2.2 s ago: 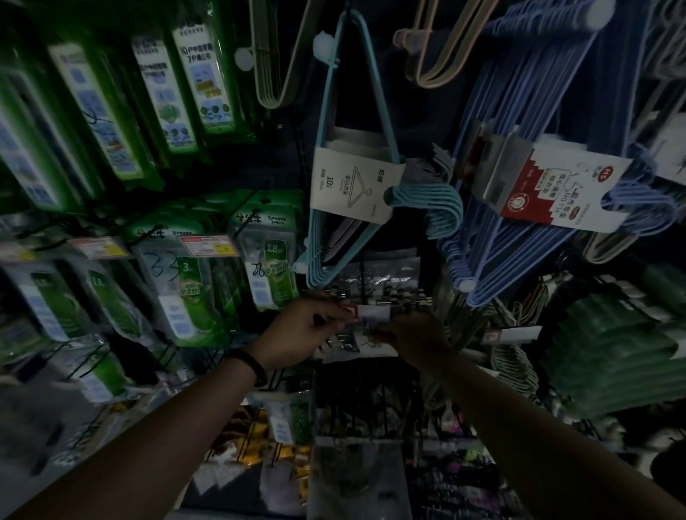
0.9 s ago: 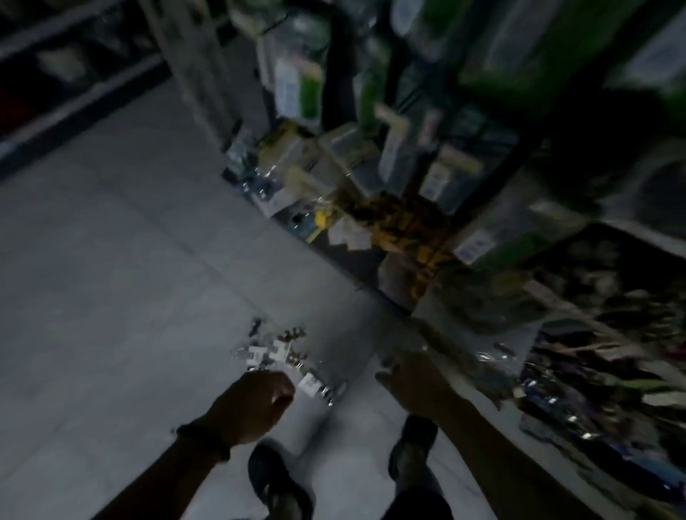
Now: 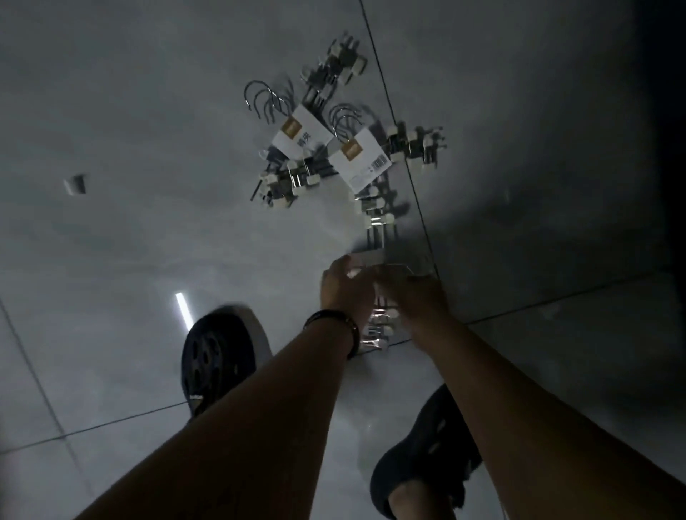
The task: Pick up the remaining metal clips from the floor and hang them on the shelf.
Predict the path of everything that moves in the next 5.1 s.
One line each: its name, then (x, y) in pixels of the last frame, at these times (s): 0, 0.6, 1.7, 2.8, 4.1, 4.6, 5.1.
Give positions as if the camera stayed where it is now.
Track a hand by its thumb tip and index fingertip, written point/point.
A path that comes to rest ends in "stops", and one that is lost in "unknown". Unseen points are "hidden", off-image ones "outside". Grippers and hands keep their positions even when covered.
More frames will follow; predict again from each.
metal clip hanger pack: (375, 273) (414, 258) hidden hidden hidden hidden hidden
left hand: (369, 271)/(360, 260) (324, 189)/(310, 150) unknown
right hand: (372, 270)/(382, 286) (423, 246)/(417, 266) unknown

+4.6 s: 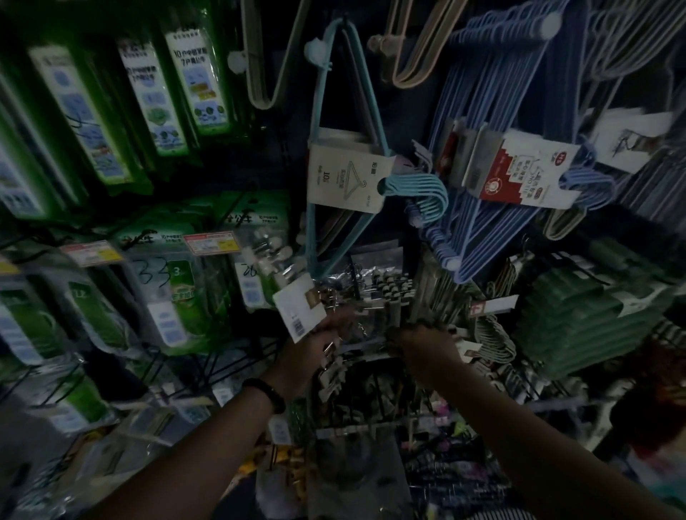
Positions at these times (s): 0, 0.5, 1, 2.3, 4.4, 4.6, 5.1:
metal clip hanger pack: (399, 335) (387, 316) (377, 284) hidden hidden hidden hidden
metal clip hanger pack: (301, 309) (294, 303) (296, 297) (340, 312) hidden hidden hidden
left hand: (334, 330)/(352, 314) (329, 320)/(350, 302) (329, 316)/(349, 297) (342, 334)/(352, 287) outside outside outside
right hand: (398, 345)/(393, 340) (381, 328)/(382, 319) (388, 293)/(384, 280) (377, 351)/(373, 332) outside outside outside

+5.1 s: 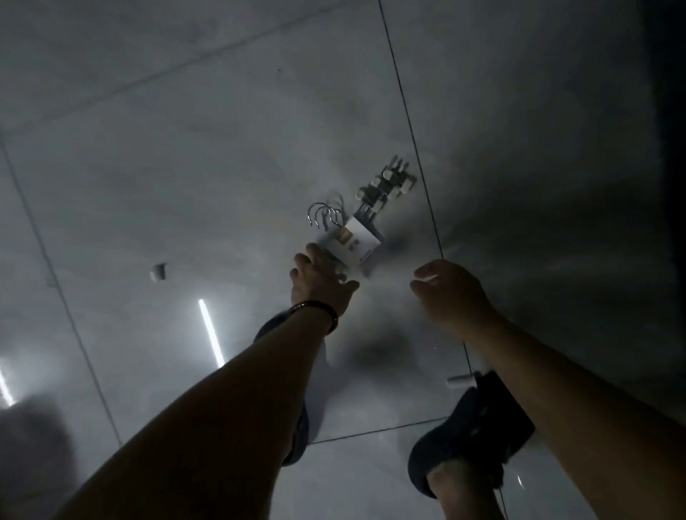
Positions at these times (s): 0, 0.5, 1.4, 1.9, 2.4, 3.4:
metal clip hanger pack: (355, 240) (389, 288) hidden hidden hidden hidden
left hand: (359, 286)/(322, 257) (374, 333)/(370, 309) unknown
right hand: (413, 282)/(414, 277) (500, 285)/(500, 272) unknown

